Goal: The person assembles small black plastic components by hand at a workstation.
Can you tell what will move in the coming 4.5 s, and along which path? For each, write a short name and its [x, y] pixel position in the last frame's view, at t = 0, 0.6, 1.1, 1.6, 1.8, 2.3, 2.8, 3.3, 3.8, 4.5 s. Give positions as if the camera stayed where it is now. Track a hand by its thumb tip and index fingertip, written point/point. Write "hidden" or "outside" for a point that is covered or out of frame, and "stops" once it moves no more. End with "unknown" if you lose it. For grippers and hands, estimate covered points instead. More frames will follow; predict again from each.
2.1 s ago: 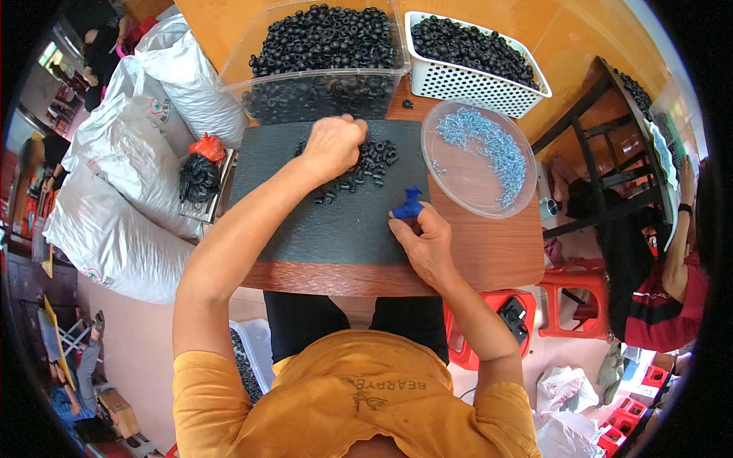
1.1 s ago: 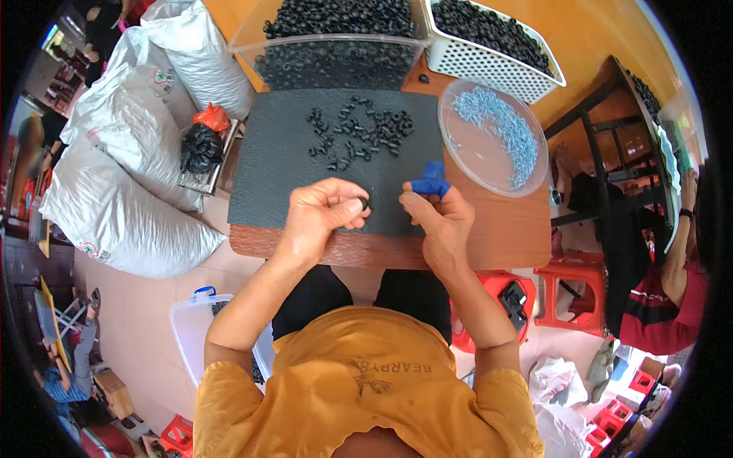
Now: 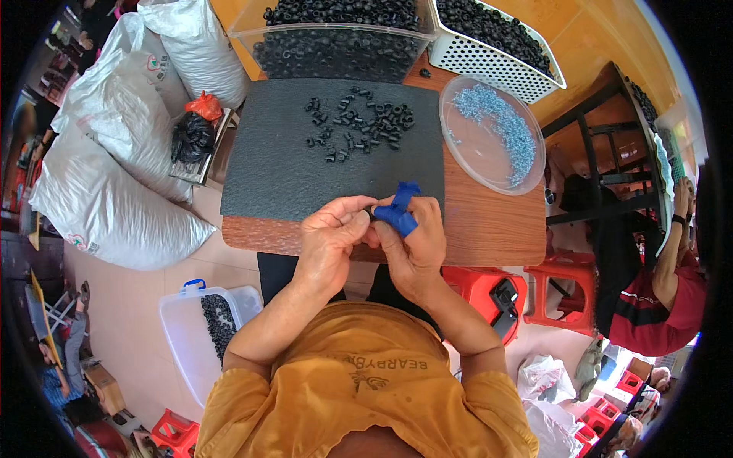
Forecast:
black plastic ring: [371, 213] [359, 208] [361, 206] [362, 206] [361, 208] [363, 207] [364, 211] [367, 217] [373, 226] [376, 229]
left hand: [365, 209]/[373, 200] [352, 206]/[361, 200] [353, 203]/[362, 200] [354, 204]/[361, 200] [353, 205]/[362, 200] [362, 208]/[364, 199] [363, 214]/[365, 204] [363, 221]/[367, 210] [370, 230]/[374, 217] [375, 233]/[377, 219]
right hand: [385, 222]/[386, 211] [398, 190]/[403, 180] [399, 154]/[408, 150] [393, 148]/[404, 147] [392, 176]/[400, 166] [375, 225]/[382, 213] [373, 234]/[376, 222] [381, 237]/[387, 226] [389, 230]/[394, 224] [390, 232]/[397, 218]

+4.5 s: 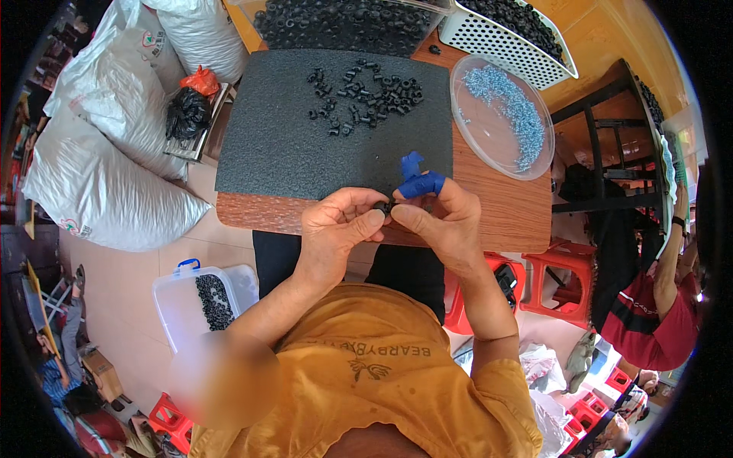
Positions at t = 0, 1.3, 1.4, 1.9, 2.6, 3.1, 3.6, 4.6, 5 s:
right hand: [396, 212]/[403, 197] [399, 219]/[403, 205] [395, 220]/[403, 203] [397, 215]/[403, 201] [398, 216]/[404, 203] [398, 218]/[405, 206] [379, 226]/[397, 205] [381, 228]/[398, 215] [386, 234]/[398, 218]

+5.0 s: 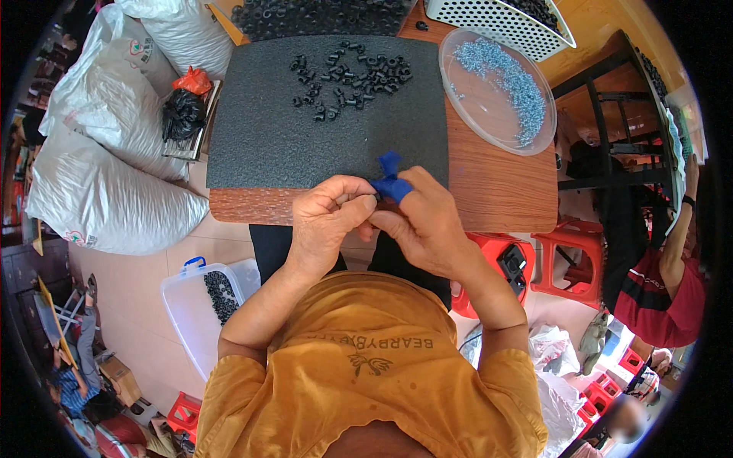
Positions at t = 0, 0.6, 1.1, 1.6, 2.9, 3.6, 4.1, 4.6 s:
black plastic ring: [377, 197] [375, 204] [374, 200] [375, 199] [375, 187] [376, 181] [375, 194] [378, 200]
left hand: [369, 199]/[374, 193] [379, 213]/[383, 191] [378, 211]/[378, 182] [377, 207]/[378, 184] [368, 183]/[375, 182] [370, 177]/[374, 173] [362, 181]/[376, 189] [373, 191]/[385, 194]
right hand: [380, 219]/[391, 202] [391, 202]/[399, 194] [394, 197]/[391, 192] [393, 195]/[392, 191] [380, 204]/[390, 185] [374, 195]/[387, 189] [374, 196]/[395, 191] [379, 203]/[399, 208]

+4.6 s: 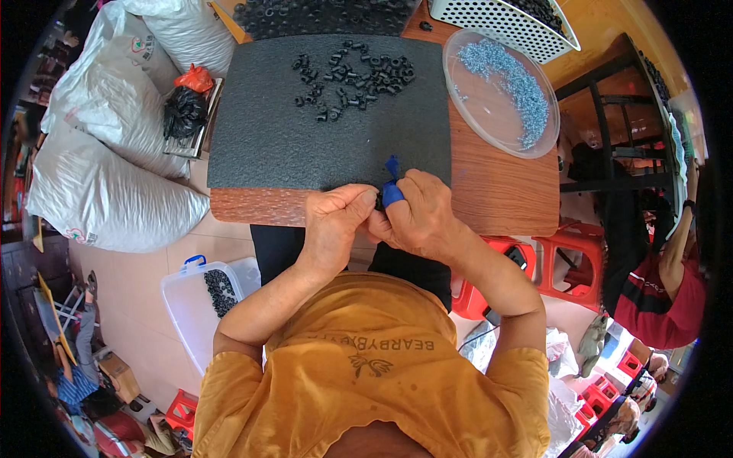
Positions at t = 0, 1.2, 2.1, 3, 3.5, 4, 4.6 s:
left hand: [375, 193]/[386, 196] [350, 57]/[355, 45] [368, 65]/[372, 58] [365, 152]/[372, 137] [356, 150]/[364, 135] [356, 141]/[355, 132] [376, 177]/[375, 159]
right hand: [380, 205]/[400, 210] outside [464, 104]/[474, 101] [496, 91]/[496, 91] [466, 115]/[475, 110] [467, 117]/[477, 116] [393, 183]/[399, 179]

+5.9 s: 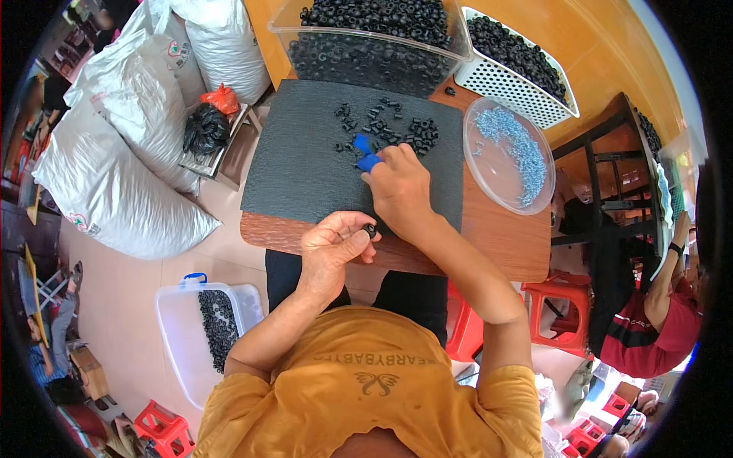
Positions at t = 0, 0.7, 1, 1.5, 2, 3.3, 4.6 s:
black plastic ring: [370, 230] [365, 227] [363, 225] [363, 224] [367, 209] [377, 213] [386, 225]
left hand: [365, 232]/[368, 221] [362, 227]/[365, 219] [360, 226]/[363, 216] [360, 225]/[363, 215] [364, 209]/[368, 201] [377, 215]/[375, 204] [386, 228]/[386, 213]
right hand: [371, 178]/[373, 172] [365, 183]/[373, 181] [367, 175]/[375, 173] [370, 176]/[376, 172] [395, 191]/[398, 180] [388, 235]/[398, 225] [406, 228]/[409, 222]

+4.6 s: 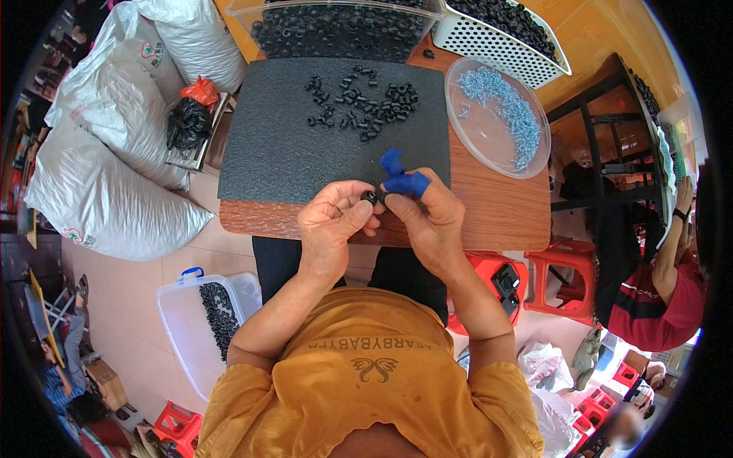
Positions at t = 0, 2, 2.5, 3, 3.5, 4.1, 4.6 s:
black plastic ring: [368, 198] [378, 209] [381, 208] [386, 204] [388, 202] [390, 214] hidden
left hand: [368, 201]/[368, 185] [383, 216]/[383, 199] [382, 211]/[385, 200] [379, 204]/[381, 203] [383, 201]/[385, 201] [380, 209]/[393, 217] [390, 208]/[396, 221]
right hand: [390, 199]/[392, 193] [394, 209]/[401, 202] [395, 212]/[402, 206] [395, 218]/[404, 204] [385, 218]/[403, 213] [390, 220]/[411, 223] [397, 221]/[417, 225]

